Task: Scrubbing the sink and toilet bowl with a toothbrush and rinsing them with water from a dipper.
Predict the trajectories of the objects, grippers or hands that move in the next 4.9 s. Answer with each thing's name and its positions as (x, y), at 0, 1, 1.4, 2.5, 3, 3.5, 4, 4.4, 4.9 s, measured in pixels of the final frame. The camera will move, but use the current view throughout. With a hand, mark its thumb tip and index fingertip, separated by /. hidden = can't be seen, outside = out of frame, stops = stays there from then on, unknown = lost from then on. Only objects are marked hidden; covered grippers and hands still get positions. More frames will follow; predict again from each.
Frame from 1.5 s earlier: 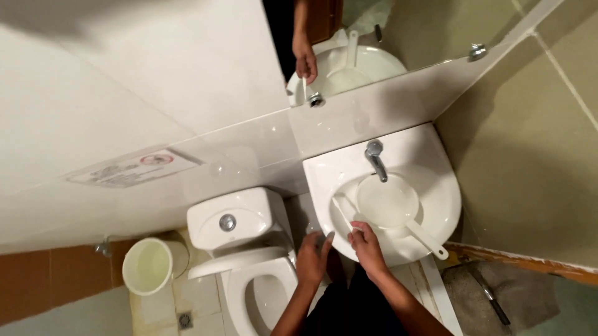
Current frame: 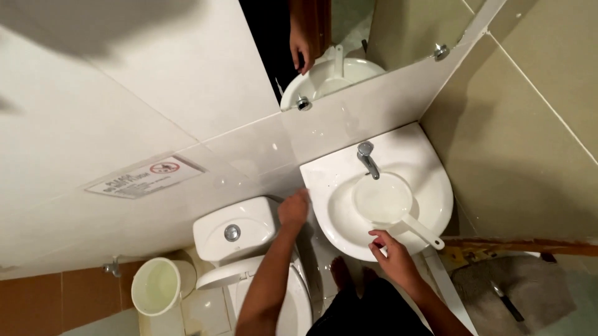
white toothbrush with green bristles: hidden hidden hidden hidden hidden hidden (370, 201) (384, 202) (428, 211)
left hand: (303, 190)/(303, 198) (305, 188)/(305, 193) (304, 184)/(304, 192) (309, 187)/(307, 196) (295, 196)/(303, 188) (306, 190)/(309, 196) (362, 236)/(358, 238) (380, 248)/(380, 248) (427, 229)/(420, 227)
right hand: (371, 246)/(369, 236) (366, 242)/(364, 231) (366, 239)/(364, 229) (366, 240)/(363, 229) (360, 237)/(358, 228) (364, 224)/(361, 222) (376, 214)/(370, 217) (399, 213)/(396, 212) (442, 231)/(440, 223)

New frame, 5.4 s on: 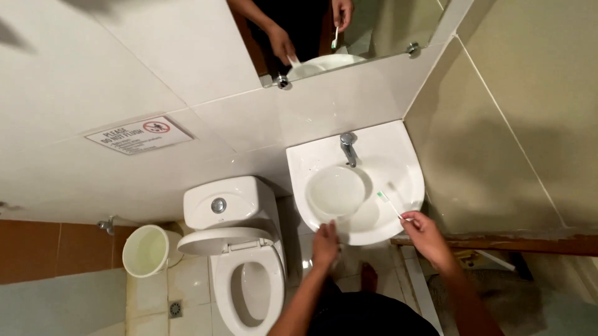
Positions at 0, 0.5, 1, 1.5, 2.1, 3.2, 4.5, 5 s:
white plastic dipper: (335, 193) (298, 179) (283, 177) (310, 157) (297, 181) (286, 200) (298, 238) (299, 240)
white toothbrush with green bristles: (392, 206) (395, 202) (393, 201) (396, 201) (385, 221) (361, 255) (386, 253) (354, 255)
left hand: (333, 221)/(336, 232) (290, 208)/(284, 210) (268, 199)/(266, 212) (293, 180)/(288, 192) (279, 215)/(282, 223) (271, 241)/(272, 249) (283, 279)/(279, 289) (283, 279)/(280, 290)
right hand: (403, 221)/(400, 215) (407, 217)/(403, 213) (405, 215)/(400, 216) (407, 216)/(402, 215) (398, 225)/(392, 222) (367, 274)/(364, 264) (388, 265)/(389, 256) (355, 264)/(355, 257)

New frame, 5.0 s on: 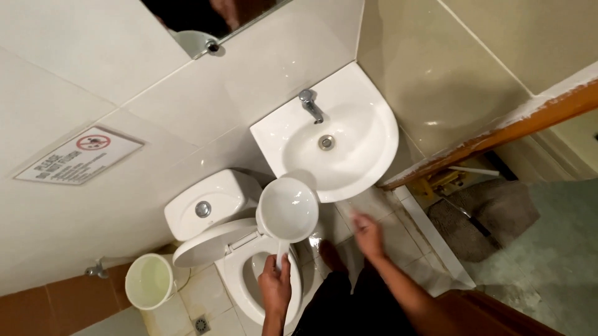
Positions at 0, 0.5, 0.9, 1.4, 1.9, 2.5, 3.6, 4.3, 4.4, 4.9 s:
white plastic dipper: (288, 213) (287, 212) (286, 212) (285, 211) (274, 214) (260, 223) (263, 220) (255, 226) (254, 227) (258, 224)
white toothbrush with green bristles: (349, 211) (368, 203) (385, 186) (386, 168) (314, 205) (345, 208) (303, 179) (311, 183) (318, 187) (317, 183)
left hand: (285, 256)/(286, 268) (282, 254)/(282, 269) (279, 255)/(278, 270) (277, 255)/(276, 268) (268, 255)/(273, 271) (258, 267)/(263, 280) (260, 262)/(264, 277) (255, 268)/(258, 283) (254, 269)/(257, 285) (257, 265)/(263, 277)
right hand: (352, 219)/(350, 212) (370, 210)/(371, 199) (389, 188)/(392, 207) (399, 180)/(393, 169) (324, 216)/(319, 205) (351, 221)/(349, 209) (315, 187)/(309, 180) (320, 181)/(313, 179) (331, 179)/(325, 179) (331, 185)/(325, 184)

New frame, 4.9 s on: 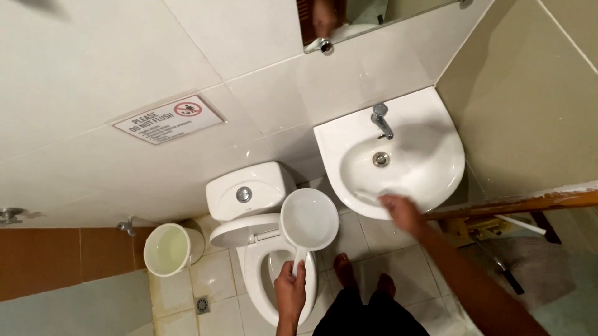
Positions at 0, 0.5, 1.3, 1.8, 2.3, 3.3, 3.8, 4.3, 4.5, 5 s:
white plastic dipper: (308, 222) (309, 215) (314, 215) (317, 197) (322, 176) (325, 176) (343, 176) (340, 164) (346, 151) (385, 107)
white toothbrush with green bristles: (369, 196) (357, 181) (362, 188) (364, 192) (369, 197) (394, 209) (453, 153) (431, 111) (416, 119) (430, 109)
left hand: (301, 262)/(303, 275) (299, 257)/(297, 273) (305, 255)/(302, 270) (309, 237)/(305, 249) (310, 215)/(301, 227) (312, 219)/(304, 228) (330, 218)/(326, 226) (337, 207)/(330, 223) (345, 194)/(342, 205) (393, 147)/(390, 156)
right hand: (383, 201)/(377, 199) (363, 189)/(359, 192) (373, 195)/(367, 198) (372, 199)/(370, 206) (382, 210)/(377, 209) (404, 219)/(402, 221) (456, 169)/(454, 163) (437, 127)/(433, 119) (426, 133)/(421, 125) (437, 124)/(434, 119)

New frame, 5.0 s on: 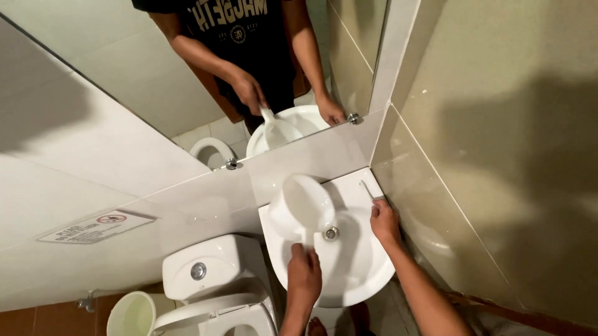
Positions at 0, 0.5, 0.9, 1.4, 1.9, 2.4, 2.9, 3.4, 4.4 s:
white plastic dipper: (303, 208) (293, 217) (261, 247) (254, 266) (252, 272) stops
white toothbrush with green bristles: (368, 191) (381, 202) (359, 199) (340, 214) (361, 201) (365, 204) (361, 198) (373, 188) (351, 200)
left hand: (310, 249)/(309, 258) (296, 262)/(300, 270) (263, 294)/(267, 306) (249, 313)/(255, 328) (249, 319)/(255, 329) (251, 322)/outside (253, 320)/(255, 335) (256, 317)/(256, 329) (256, 317)/(260, 323)
right hand: (375, 207)/(373, 201) (388, 221)/(386, 214) (372, 208)/(364, 201) (350, 213)/(342, 208) (368, 212)/(363, 205) (371, 219)/(368, 212) (368, 209)/(364, 204) (379, 202)/(376, 196) (359, 213)/(354, 206)

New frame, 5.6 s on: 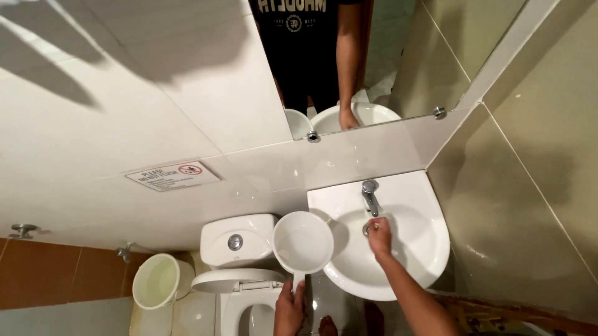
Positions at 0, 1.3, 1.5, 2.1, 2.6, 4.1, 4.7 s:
white toothbrush with green bristles: (365, 225) hidden hidden (349, 215) (353, 215) (343, 203) (334, 203)
right hand: (372, 222)/(371, 221) (361, 234)/(354, 234) (349, 226)/(349, 229) (360, 223)/(354, 213) (362, 217)/(355, 215) (351, 217)/(347, 215) (342, 216)/(339, 216)

